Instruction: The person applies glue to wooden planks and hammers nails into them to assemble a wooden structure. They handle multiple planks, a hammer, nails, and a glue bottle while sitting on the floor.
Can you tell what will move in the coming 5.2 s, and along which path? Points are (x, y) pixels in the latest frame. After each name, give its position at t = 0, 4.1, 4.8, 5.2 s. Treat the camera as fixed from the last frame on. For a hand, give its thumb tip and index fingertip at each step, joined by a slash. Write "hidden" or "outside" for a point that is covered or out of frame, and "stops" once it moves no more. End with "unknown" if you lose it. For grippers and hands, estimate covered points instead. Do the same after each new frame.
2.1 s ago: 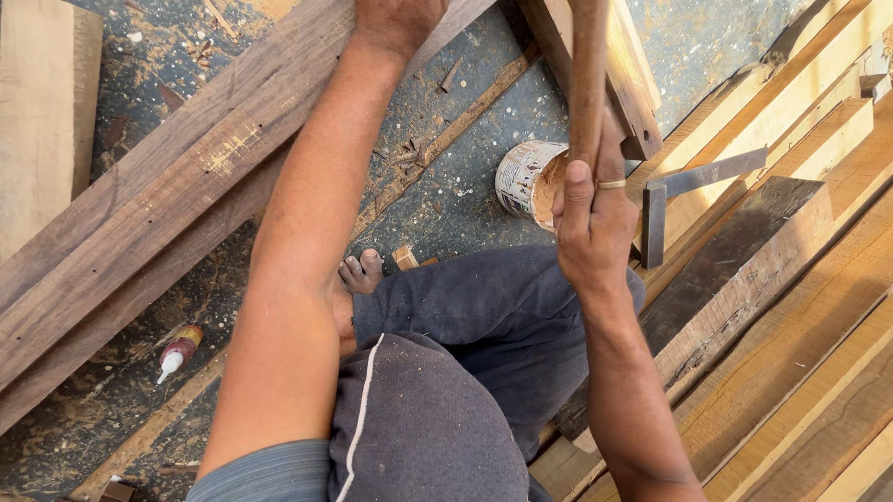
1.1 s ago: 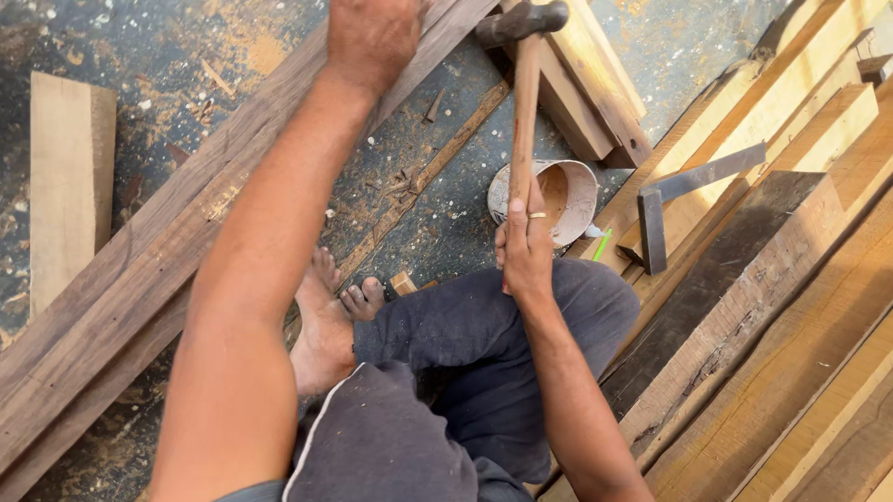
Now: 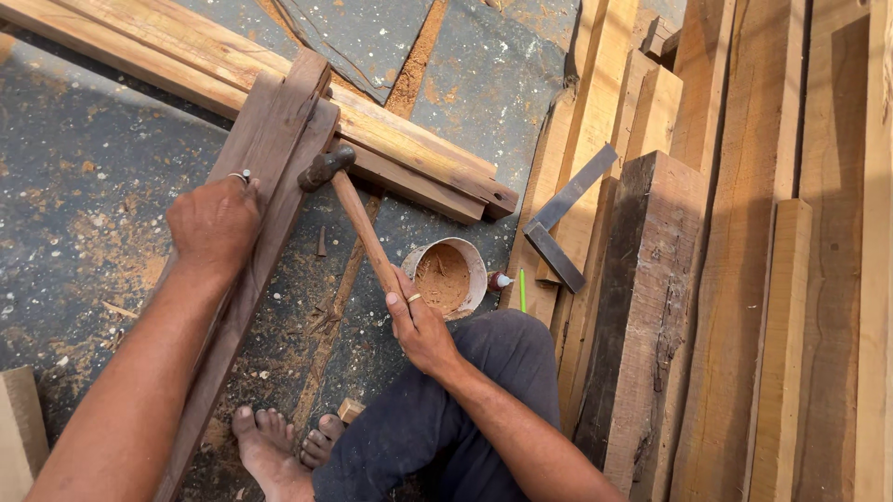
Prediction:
wooden-handled hammer: (363, 230) (412, 145) (361, 250) (354, 251)
metal nail punch: (246, 174) hidden (248, 126) (249, 124)
left hand: (257, 188)/(243, 198) (302, 95)/(294, 99) (261, 130)/(243, 126) (258, 142)/(246, 141)
right hand: (392, 295)/(395, 264) (417, 229)/(429, 194) (370, 282)/(374, 263) (367, 284)/(375, 267)

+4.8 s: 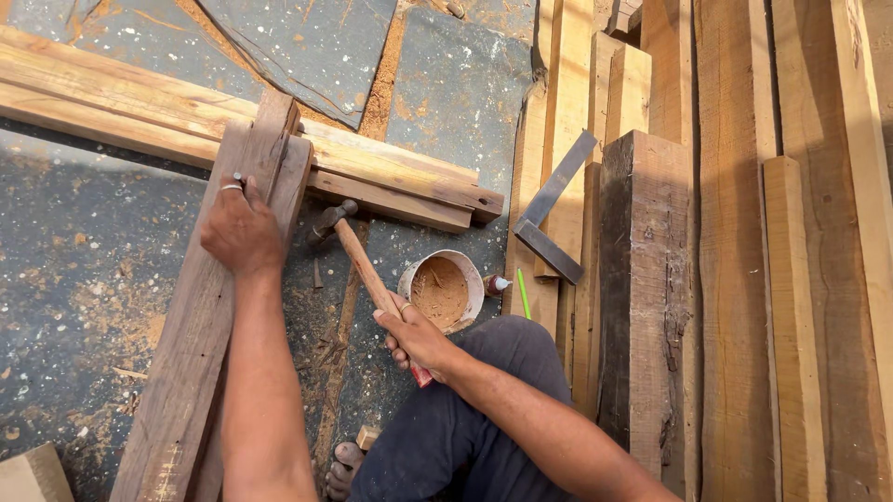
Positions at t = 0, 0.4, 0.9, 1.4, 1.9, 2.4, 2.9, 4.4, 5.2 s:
wooden-handled hammer: (366, 276) (362, 276) (362, 293) (337, 308) (354, 296) (340, 276) stops
dark rebated plank with nail holes: (181, 383) (181, 383) (181, 383) (181, 383) (181, 383) (181, 383) (181, 383) (90, 453) outside
metal nail punch: (237, 179) (249, 168) (360, 274) (350, 388) hidden hidden hidden hidden hidden
left hand: (250, 181)/(232, 179) (249, 191)/(237, 192) (327, 258)/(309, 259) (333, 382)/(317, 384) (235, 449)/(205, 431) outside outside outside outside
right hand: (377, 313)/(379, 290) (375, 315)/(381, 293) (374, 339)/(373, 304) (358, 379)/(369, 315) (384, 369)/(381, 357) (355, 371)/(343, 339) (366, 384)/(352, 353) (102, 296)/(115, 260) (62, 370)/(56, 325)

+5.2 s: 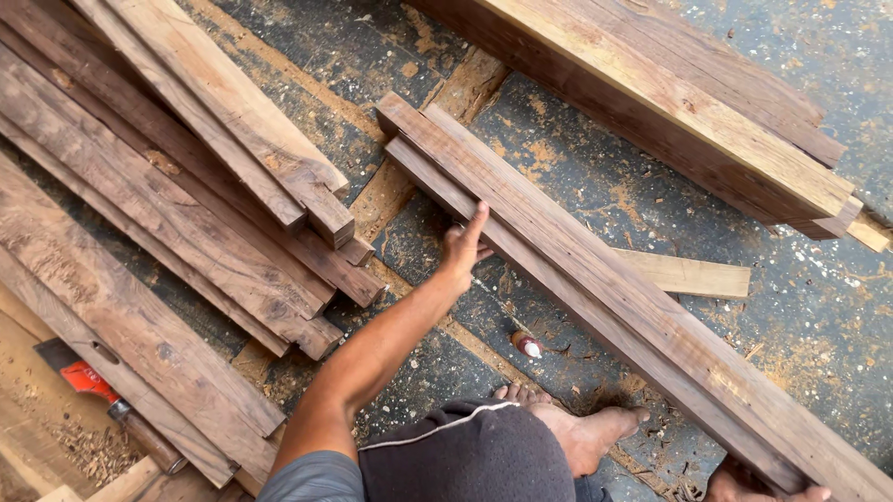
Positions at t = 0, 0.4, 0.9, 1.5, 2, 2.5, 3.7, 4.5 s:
dark rebated plank with nail holes: (628, 307) (616, 234) (491, 126) (524, 109) stops
short pale wood block: (684, 276) (684, 276) (684, 276) (684, 276) (625, 284) (586, 310) (555, 274) (555, 274)
left hand: (482, 210)/(475, 231) (429, 133)/(435, 140) (467, 116)/(470, 139) (558, 206)/(536, 193) (551, 288)/(572, 243) (526, 294)/(557, 259) (485, 304)/(477, 336) (462, 296)/(464, 320)
right hand: (839, 490)/(812, 440) (729, 374)/(741, 342) (571, 230)/(549, 228) (694, 433)/(676, 425) (661, 470)/(653, 462) (660, 460)/(654, 452) outside outside

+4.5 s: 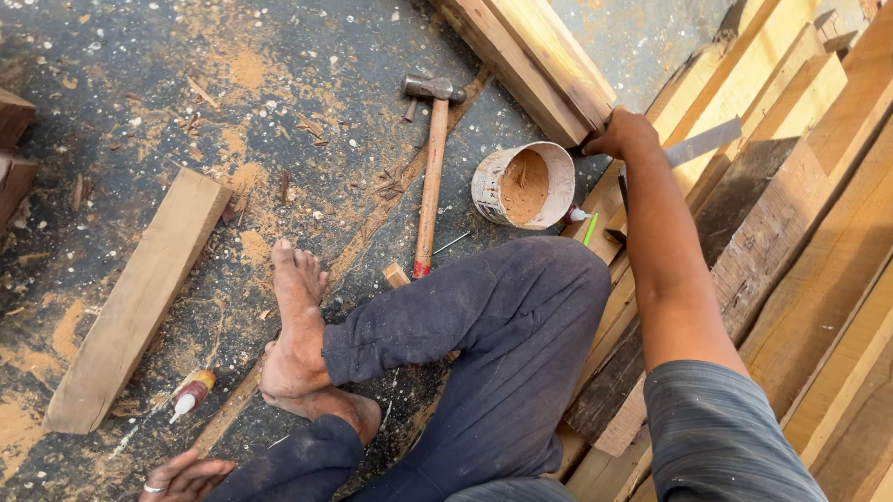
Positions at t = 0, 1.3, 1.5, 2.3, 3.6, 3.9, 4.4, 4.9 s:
long two-tone beam with tenon ends: (530, 63) (537, 83) (537, 83) (490, 17) (131, 190) (107, 200) (102, 245) (191, 332)
white tub of sawdust: (523, 185) (532, 189) (510, 203) stops
left hand: (153, 467)/(202, 432) (155, 448)/(191, 413) (159, 446)/(196, 410) (132, 475)/(203, 436) (238, 443)/(236, 373) (231, 395)/(229, 358) (168, 447)/(187, 407) outside
right hand: (587, 154)/(617, 131) (558, 196)/(572, 190) (587, 148)/(586, 164) (597, 203)/(627, 184) (323, 339)/(289, 337) (264, 362)/(259, 351) (232, 449)/(237, 423) (232, 173)/(206, 202)

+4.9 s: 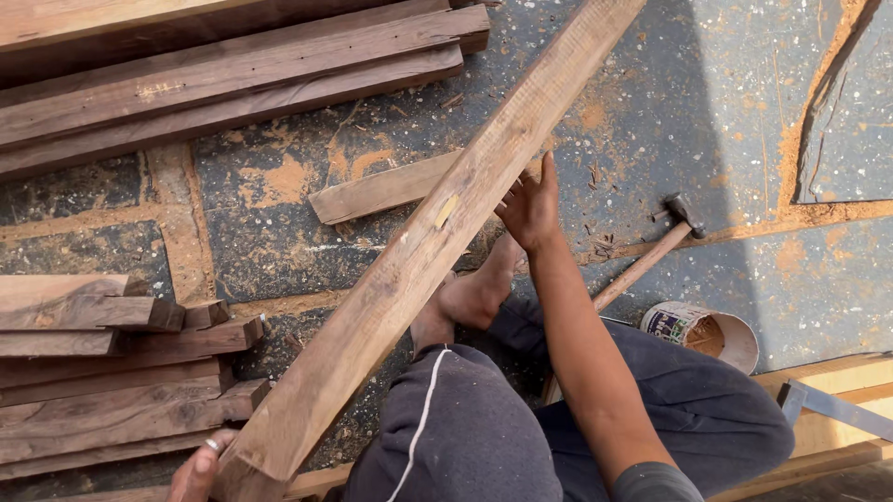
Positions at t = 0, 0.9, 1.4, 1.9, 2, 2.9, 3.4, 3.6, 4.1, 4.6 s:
long two-tone beam with tenon ends: (440, 230) (505, 204) (515, 197) (502, 124) (486, 120) (477, 121) (428, 155) (451, 160) (448, 140) (448, 140)
short pale wood block: (391, 188) (391, 188) (391, 188) (391, 188) (391, 188) (454, 188) (485, 184) stops
left hand: (214, 438)/(240, 419) (367, 325)/(362, 312) (455, 305)/(453, 293) (190, 137)/(203, 170) (196, 136)/(204, 171) (205, 144)/(217, 179) (411, 256)/(389, 257) (385, 249)/(367, 249) (282, 318)/(274, 303) (392, 312)/(392, 307)
right hand: (547, 163)/(505, 165) (556, 197)/(512, 175) (628, 194)/(587, 164) (540, 196)/(538, 202) (477, 233)/(478, 212) (479, 228)/(489, 198) (751, 308)/(748, 304) (726, 370)/(721, 362) (699, 326)/(709, 320) (693, 333)/(697, 325)

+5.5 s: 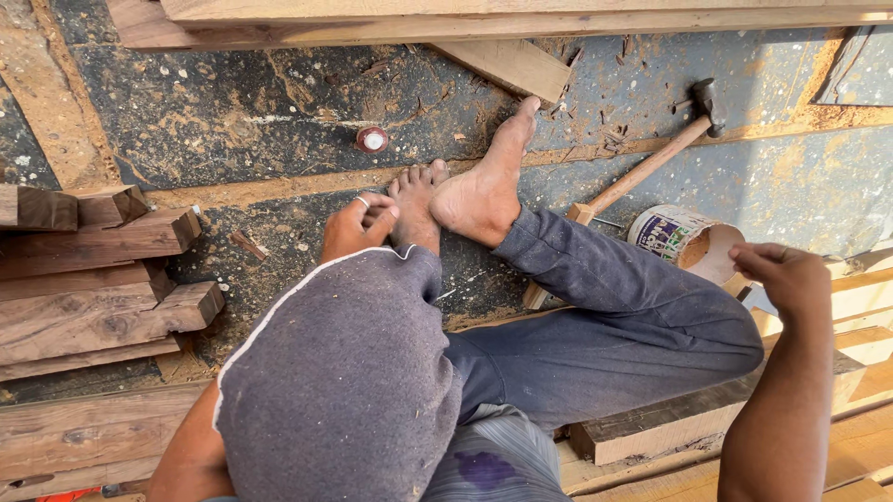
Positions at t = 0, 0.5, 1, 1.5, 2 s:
left hand: (393, 212)/(389, 204) (411, 210)/(404, 228) (407, 203)/(397, 220) stops
right hand: (735, 251)/(739, 250) outside outside outside outside

